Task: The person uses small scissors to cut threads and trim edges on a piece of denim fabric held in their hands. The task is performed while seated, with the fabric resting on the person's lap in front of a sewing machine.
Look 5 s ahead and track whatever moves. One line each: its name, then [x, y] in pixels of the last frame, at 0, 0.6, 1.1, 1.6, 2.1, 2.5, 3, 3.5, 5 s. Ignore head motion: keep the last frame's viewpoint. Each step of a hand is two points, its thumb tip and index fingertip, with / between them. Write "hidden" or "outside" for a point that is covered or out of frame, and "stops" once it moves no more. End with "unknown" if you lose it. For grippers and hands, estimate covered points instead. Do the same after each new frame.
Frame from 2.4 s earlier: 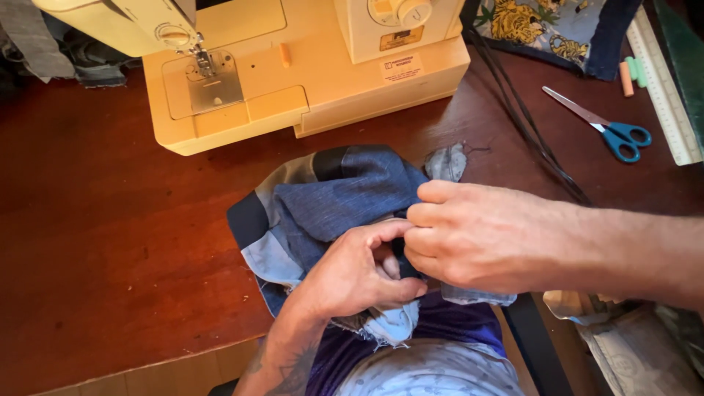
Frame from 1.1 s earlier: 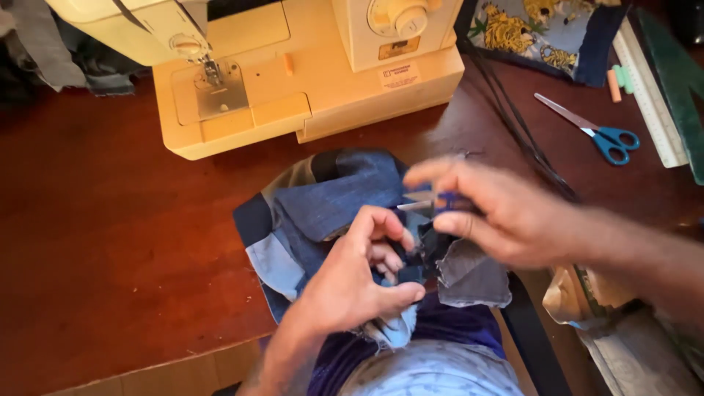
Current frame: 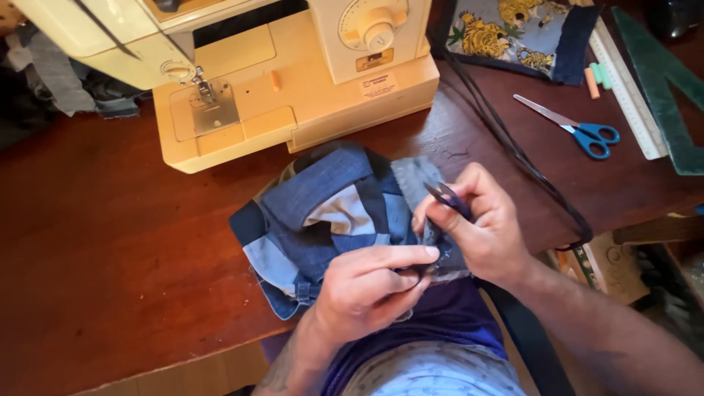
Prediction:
patchwork denim piece: [330, 220] [320, 219] [317, 220] [317, 218] [316, 218] [316, 218] [315, 221] [322, 221] [316, 220]
purple thread snips: [449, 199] [434, 268] [438, 257] [436, 253] [427, 252] [427, 252] [427, 253] [427, 235] [448, 218]
frayed grey-blue denim scrap: [427, 209] [443, 240] [435, 232] [439, 231] [437, 235] [438, 239] [437, 242] [435, 263] [421, 221]
left hand: [428, 282]/[409, 288] [402, 269]/[375, 270] [413, 271]/[395, 270] [416, 276]/[398, 273] [415, 279]/[398, 274] [414, 278]/[397, 273] [412, 280]/[397, 273] [396, 242]/[384, 238] [388, 240]/[388, 237]
right hand: [431, 207]/[456, 207] [437, 284]/[440, 247] [442, 278]/[449, 240] [449, 271]/[448, 231] [447, 259]/[456, 232] [441, 265]/[464, 236] [439, 263]/[467, 236] [427, 247]/[418, 229] [450, 237]/[445, 203]

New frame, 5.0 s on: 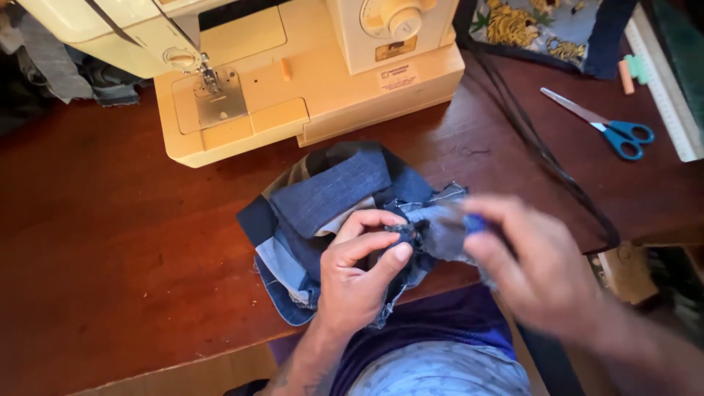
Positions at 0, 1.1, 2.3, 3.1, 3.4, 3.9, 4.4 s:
purple thread snips: [471, 223] [443, 266] [437, 263] [509, 203] [632, 151] [486, 208] [483, 201]
frayed grey-blue denim scrap: [442, 225] [446, 206] [449, 186] [432, 175] [509, 143] [468, 157] [468, 157]
left hand: [406, 245]/[406, 242] [415, 246]/[415, 244] [414, 247]/[408, 250] [392, 245]/[409, 260] [389, 245]/[405, 242] [409, 284]/[391, 243] [360, 272]/[363, 249]
right hand: [474, 244]/[467, 206] [438, 277]/[450, 272] [434, 272]/[444, 271] [485, 202]/[484, 191] [614, 132]/[616, 128] [479, 221]/[512, 148] [400, 316]/[401, 251]

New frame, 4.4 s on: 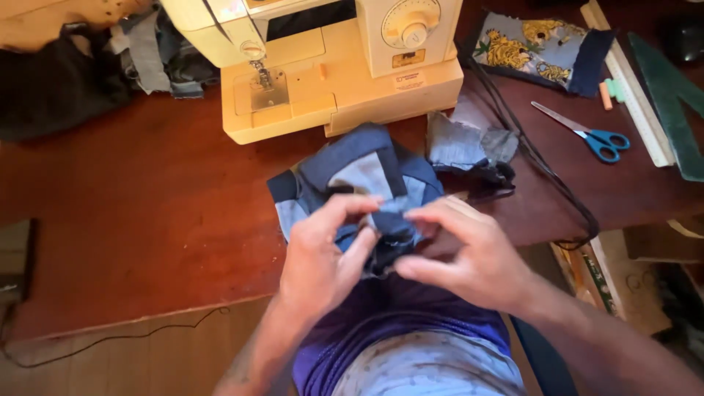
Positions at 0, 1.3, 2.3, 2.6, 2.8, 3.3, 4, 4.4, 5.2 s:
patchwork denim piece: [357, 192] [302, 194] [305, 192] [301, 194] [293, 199] [323, 211] [323, 214] stops
left hand: [374, 226]/[377, 207] [237, 153]/[229, 96] [164, 153]/[164, 151] [168, 140]/[162, 146] [125, 167]/[132, 164] [295, 201]/[289, 190] [331, 199]/[327, 212] [354, 221]/[348, 231] [348, 224]/[341, 214]
right hand: [402, 271]/[407, 221] [431, 108]/[424, 95] [431, 87]/[422, 92] [402, 149]/[398, 118] [455, 122]/[445, 123] [450, 151]/[437, 149] [467, 139]/[418, 132] [391, 196]/[394, 203] [393, 213]/[392, 216]

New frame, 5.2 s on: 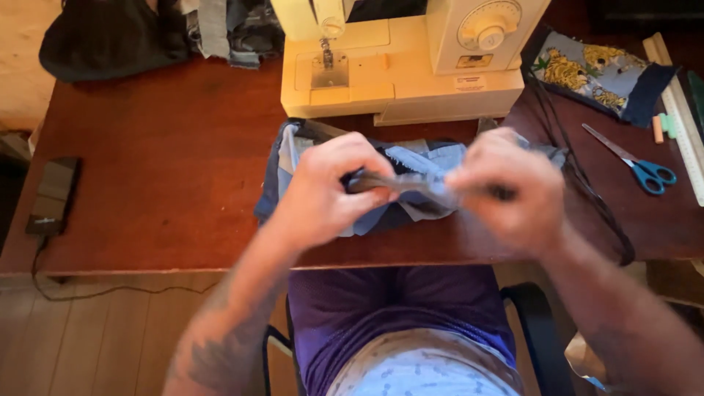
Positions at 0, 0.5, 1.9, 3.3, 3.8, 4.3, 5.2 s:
purple thread snips: [519, 207] [519, 207] [445, 284] [441, 275] stops
left hand: [399, 194]/[395, 183] [357, 243]/[330, 228] [409, 256]/[397, 259] [409, 261]/[399, 264] stops
right hand: [445, 189]/[445, 192] [409, 272]/[401, 269] [442, 293]/[435, 298] [434, 283]/[438, 288] stops

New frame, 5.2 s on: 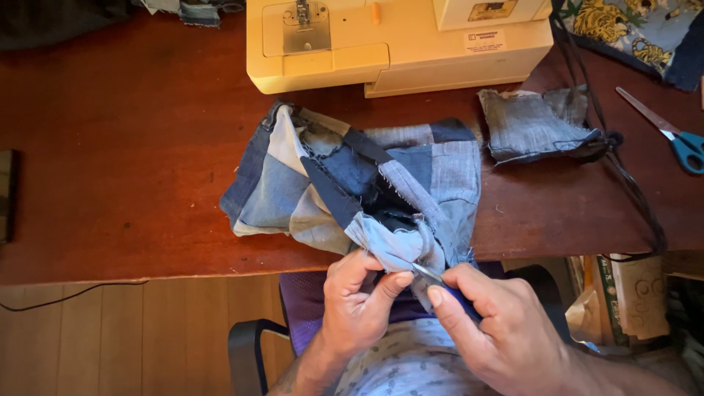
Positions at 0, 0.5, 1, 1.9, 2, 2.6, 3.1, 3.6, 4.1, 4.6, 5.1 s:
purple thread snips: [445, 286] [451, 259] [455, 251] [432, 279] [433, 279] [430, 277] [429, 277] [432, 278] [429, 276] [455, 258] [463, 248]
left hand: [409, 273]/[400, 271] [401, 270]/[407, 265] [390, 275]/[413, 263] [392, 275]/[391, 276] [392, 275]/[392, 278] [393, 276]/[393, 277] [393, 276]/[392, 275] [392, 276]/[395, 272] [399, 273]/[402, 272] [400, 281]/[400, 281] [396, 281]/[404, 281]
right hand: [436, 295]/[441, 299] [424, 264]/[418, 254] [434, 254]/[434, 259] [442, 286]/[466, 312] [440, 284]/[468, 309] [438, 284]/[469, 319] [439, 286]/[462, 328] [443, 288]/[445, 320] [436, 285]/[455, 319] [425, 269]/[421, 249] [427, 258]/[431, 260]

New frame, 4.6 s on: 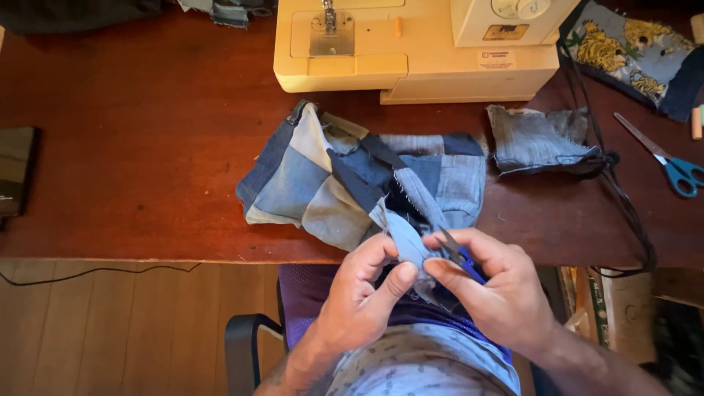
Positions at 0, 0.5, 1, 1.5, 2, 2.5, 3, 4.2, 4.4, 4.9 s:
patchwork denim piece: [368, 190] [368, 193] [369, 191] [369, 192] [370, 191] [368, 192] [369, 188] [423, 201] [420, 200] [422, 209]
purple thread snips: [460, 256] [468, 247] [471, 278] [452, 271] [449, 270] [440, 264] [480, 275] [643, 102] [668, 116] outside
left hand: [411, 268]/[409, 271] [407, 268]/[414, 270] [412, 264]/[418, 267] [415, 265]/[415, 274] [416, 264]/[417, 273] [417, 265]/[413, 272] [422, 258]/[438, 248] [322, 185]/[302, 171] [323, 169]/[336, 150] [353, 212]/[359, 201]
right hand: [431, 265]/[428, 246] [434, 254]/[436, 257] [461, 292]/[466, 246] [463, 289]/[461, 257] [463, 288]/[456, 257] [482, 293]/[448, 260] [418, 299]/[483, 276] [569, 158]/[623, 137] [589, 149]/[644, 136] [614, 168]/[573, 179]

